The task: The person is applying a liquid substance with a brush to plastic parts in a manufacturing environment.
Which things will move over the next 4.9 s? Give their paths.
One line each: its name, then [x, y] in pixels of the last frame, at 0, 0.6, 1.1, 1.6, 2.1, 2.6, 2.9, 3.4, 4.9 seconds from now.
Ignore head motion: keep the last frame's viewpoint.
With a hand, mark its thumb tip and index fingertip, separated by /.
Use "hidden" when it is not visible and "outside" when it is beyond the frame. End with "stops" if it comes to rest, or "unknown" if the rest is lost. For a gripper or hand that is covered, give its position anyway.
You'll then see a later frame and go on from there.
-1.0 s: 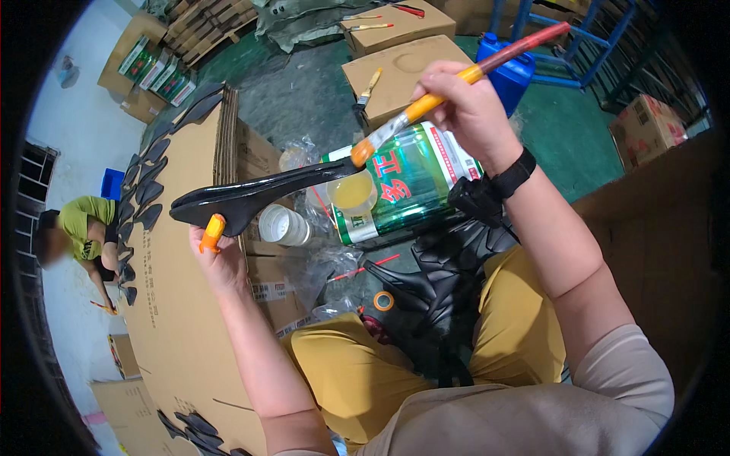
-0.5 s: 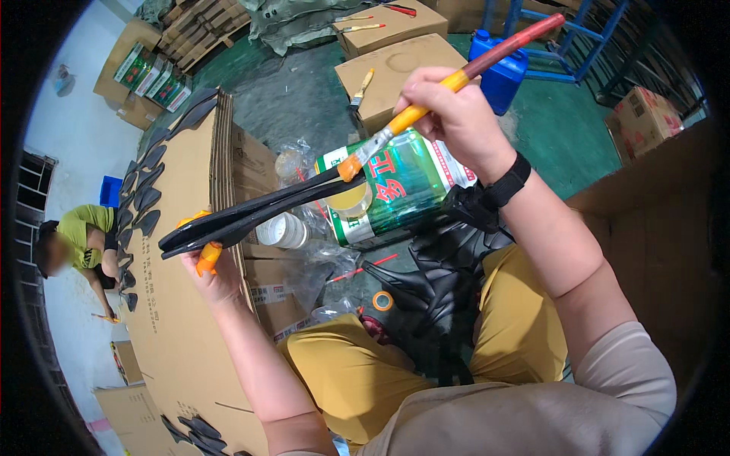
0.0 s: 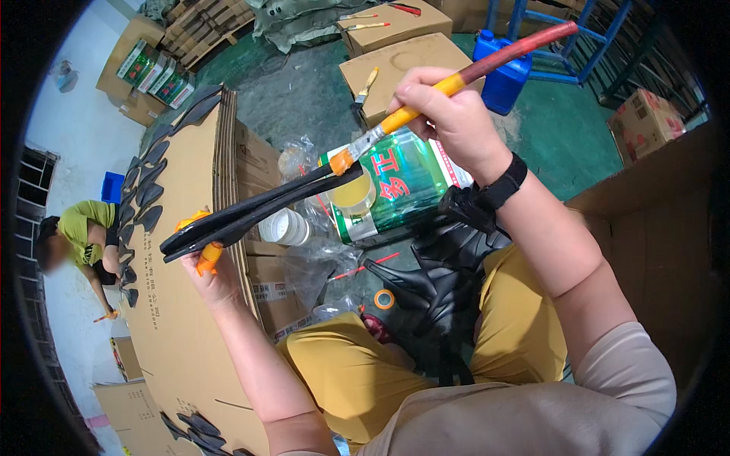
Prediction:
paintbrush with red and yellow handle: [448, 88] [365, 145] [403, 89] [401, 92] [415, 87] [428, 82] [406, 100] [459, 78] [513, 107]
pair of black tapered plastic parts: [251, 212] [254, 212] [275, 222] [307, 231] [314, 227] [315, 228] [314, 230] [286, 211] [453, 76]
left hand: [208, 255]/[191, 218] [225, 242]/[209, 221] [259, 243]/[255, 236] [283, 254]/[295, 249] [286, 257]/[298, 252] [292, 258]/[297, 252] [297, 257]/[297, 254] [252, 248]/[239, 229] [437, 155]/[378, 85]
right hand: [411, 87]/[405, 106] [348, 165]/[356, 162] [377, 104]/[376, 116] [376, 104]/[372, 118] [383, 102]/[378, 117] [395, 96]/[392, 112] [375, 119]/[372, 136] [430, 82]/[427, 90] [481, 106]/[496, 101]

